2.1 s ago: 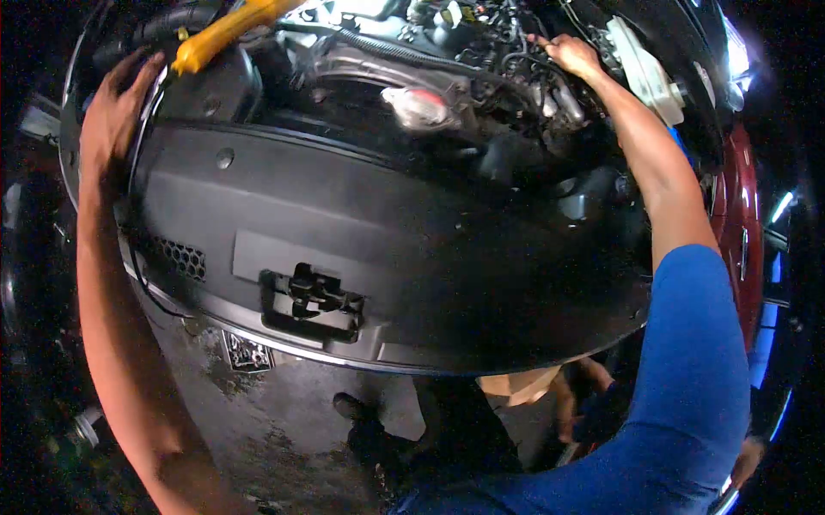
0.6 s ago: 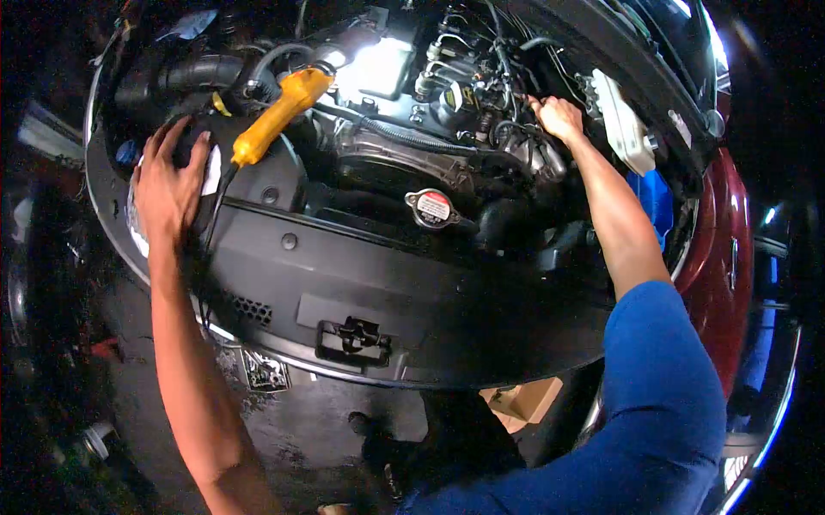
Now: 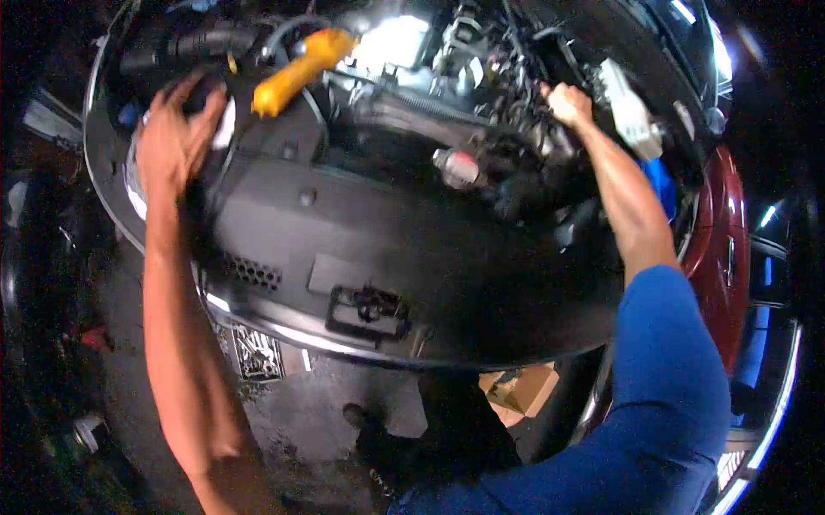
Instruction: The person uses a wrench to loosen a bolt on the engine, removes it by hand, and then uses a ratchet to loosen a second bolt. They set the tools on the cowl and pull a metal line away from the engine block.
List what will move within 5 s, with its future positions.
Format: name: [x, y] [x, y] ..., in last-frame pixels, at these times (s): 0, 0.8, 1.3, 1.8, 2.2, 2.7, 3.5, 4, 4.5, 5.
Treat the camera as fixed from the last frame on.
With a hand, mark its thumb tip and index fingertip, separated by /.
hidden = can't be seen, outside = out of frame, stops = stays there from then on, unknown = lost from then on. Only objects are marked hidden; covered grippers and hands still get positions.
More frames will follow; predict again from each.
left hand: [222, 90]/[194, 79] [218, 91]/[191, 75] [238, 91]/[209, 71] [229, 84]/[200, 72] stops
right hand: [541, 89]/[558, 103] [539, 83]/[555, 97] [536, 92]/[553, 104] [539, 92]/[545, 93] [552, 91]/[559, 95] [557, 88]/[557, 85] [543, 78]/[540, 73] stops

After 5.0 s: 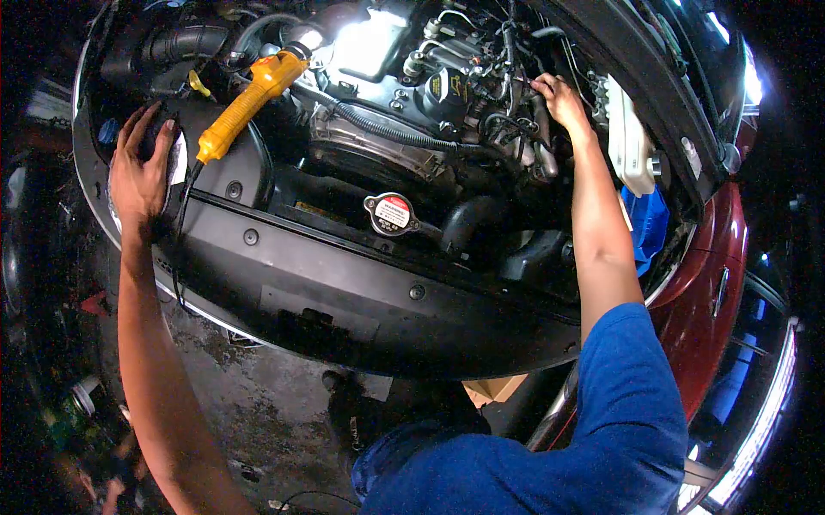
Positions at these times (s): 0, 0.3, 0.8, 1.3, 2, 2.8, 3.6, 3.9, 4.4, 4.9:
large silver combination wrench: [530, 84] [530, 84] [529, 82] [530, 81] [540, 76] [529, 80] [529, 83] [525, 92] [547, 123] outside
right hand: [538, 82]/[533, 82] [535, 82]/[536, 83] [535, 81]/[535, 82] [538, 85]/[539, 81] [532, 81]/[533, 72] [524, 85]/[536, 88] [526, 84]/[549, 97] [535, 79]/[548, 87] [574, 126]/[574, 150] outside

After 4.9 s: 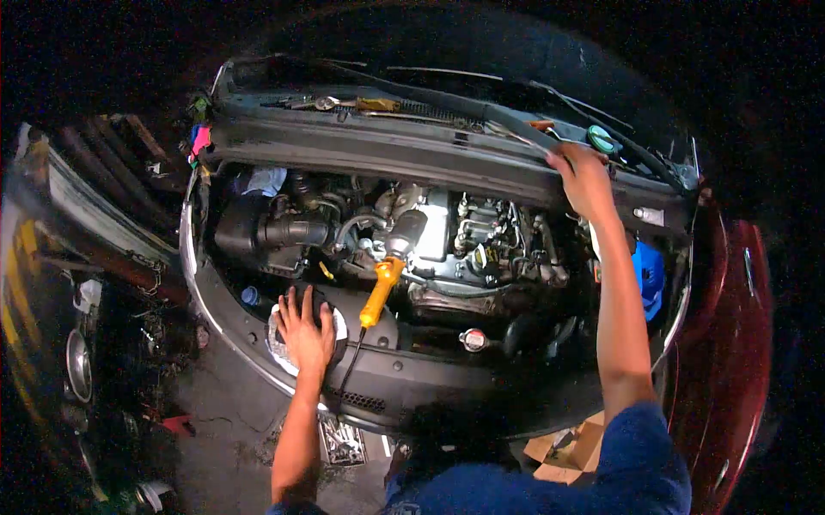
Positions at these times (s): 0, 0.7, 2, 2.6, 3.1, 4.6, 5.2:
slim silver wrench: [393, 116] [406, 116] [515, 219] [510, 229] [521, 242] hidden hidden
left hand: [324, 307]/[307, 288] [325, 305]/[309, 286] [323, 304]/[316, 284] [349, 282]/[345, 261] [500, 243]/[502, 228] [507, 245]/[505, 233] [507, 245]/[506, 232]
right hand: [551, 155]/[557, 150] [418, 110]/[422, 100] [505, 235]/[505, 231] [502, 238]/[500, 236] [508, 234]/[509, 235] [534, 215]/[534, 235] [534, 216]/[532, 234]

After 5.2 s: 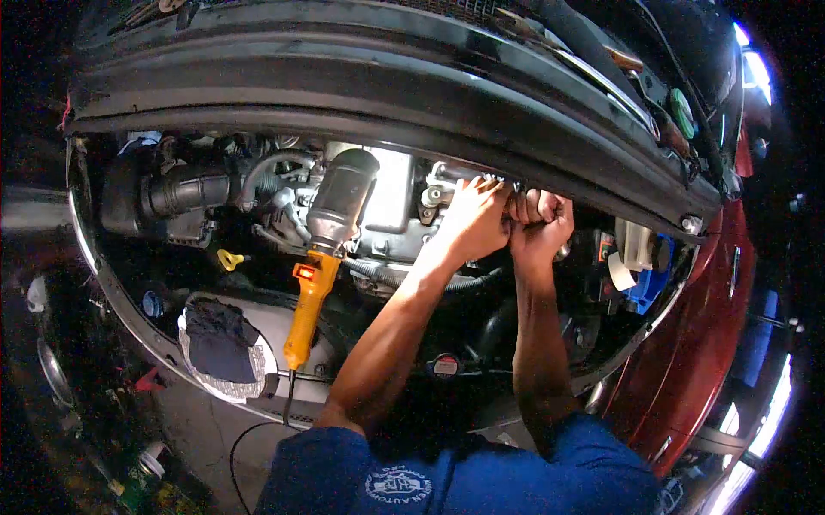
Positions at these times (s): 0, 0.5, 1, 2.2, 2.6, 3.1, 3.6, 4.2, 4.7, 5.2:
slim silver wrench: hidden hidden [558, 253] [492, 155] [475, 146] hidden hidden hidden hidden [481, 117]
left hand: [505, 217]/[506, 197] [501, 219]/[503, 202] [524, 256]/[544, 236] [516, 256]/[511, 218] [512, 196]/[502, 173] [521, 149]/[522, 129] [523, 161]/[521, 138] [526, 151]/[528, 132] [517, 161]/[512, 144] [242, 335]/[228, 314]
right hand: [559, 192]/[549, 219] [562, 191]/[548, 219] [612, 244]/[598, 243] [544, 199]/[532, 176] [525, 145]/[529, 128] [540, 148]/[536, 148] [535, 167]/[545, 151] [537, 154]/[536, 149] [525, 167]/[524, 149] [500, 131]/[501, 122]

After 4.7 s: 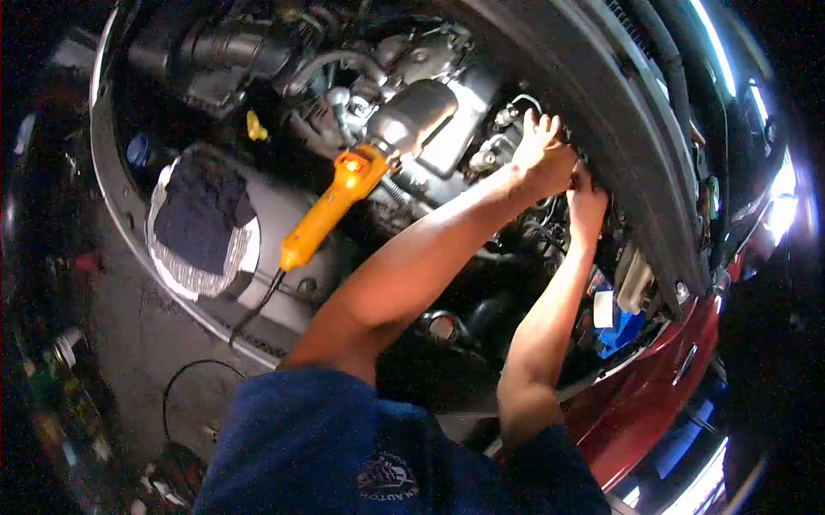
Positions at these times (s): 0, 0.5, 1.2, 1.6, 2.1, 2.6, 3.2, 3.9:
slim silver wrench: hidden [550, 120] [552, 90] [565, 98] hidden hidden hidden hidden
yellow-handled work light: [360, 170] [360, 170] [360, 170] [360, 170] [360, 170] [360, 170] [360, 170] [363, 260]
left hand: [566, 169]/[567, 155] [255, 197]/[252, 165] [230, 178]/[222, 159] [229, 176]/[221, 155] [565, 156]/[562, 147] [567, 135]/[564, 125] [567, 134]/[564, 122] [455, 186]/[442, 123]
right hand: [565, 179]/[571, 164] [563, 138]/[564, 133] [557, 106]/[561, 100] [598, 101]/[605, 97] [606, 117]/[610, 113] [621, 133]/[623, 128] [624, 136]/[625, 133] [594, 116]/[596, 111]

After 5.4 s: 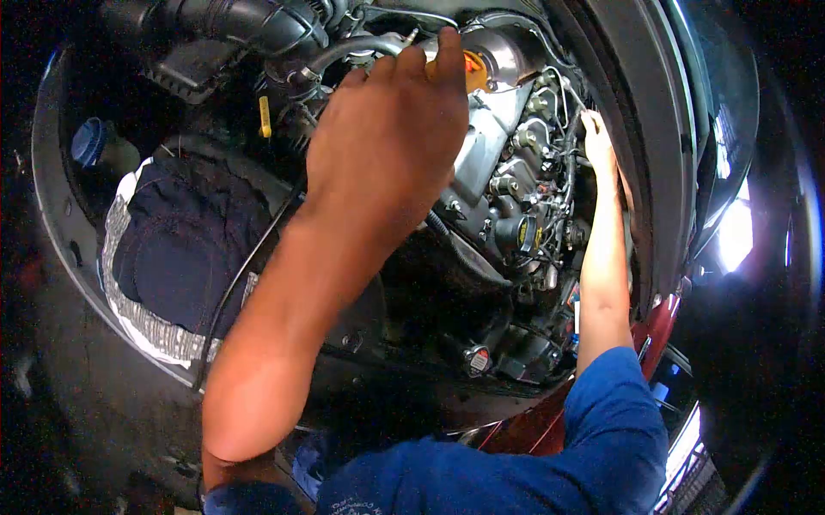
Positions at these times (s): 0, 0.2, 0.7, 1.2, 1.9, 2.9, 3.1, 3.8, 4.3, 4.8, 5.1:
slim silver wrench: [575, 98] [569, 89] [563, 85] [574, 95] [569, 92] [573, 95] [572, 92] [575, 101] [560, 113] stops
yellow-handled work light: [464, 73] [473, 72] [474, 68] [470, 72] [474, 83] [490, 86] [490, 92] [472, 83] [479, 94] stops
left hand: [423, 106]/[436, 46] [432, 106]/[452, 41] [424, 108]/[455, 24] [421, 110]/[454, 28] [427, 115]/[458, 39] [455, 126]/[460, 75] [455, 132]/[474, 78] [439, 116]/[445, 65] [443, 124]/[447, 75] [442, 123]/[450, 69] [443, 123]/[452, 64]
right hand: [584, 114]/[586, 111] [577, 99]/[584, 97] [572, 85]/[579, 83] [594, 85]/[602, 83] [581, 89]/[588, 88] [584, 91]/[591, 90] [588, 96]/[594, 94] [587, 119]/[594, 115] [572, 125]/[572, 119] [570, 123]/[571, 116] [574, 114]/[576, 113]

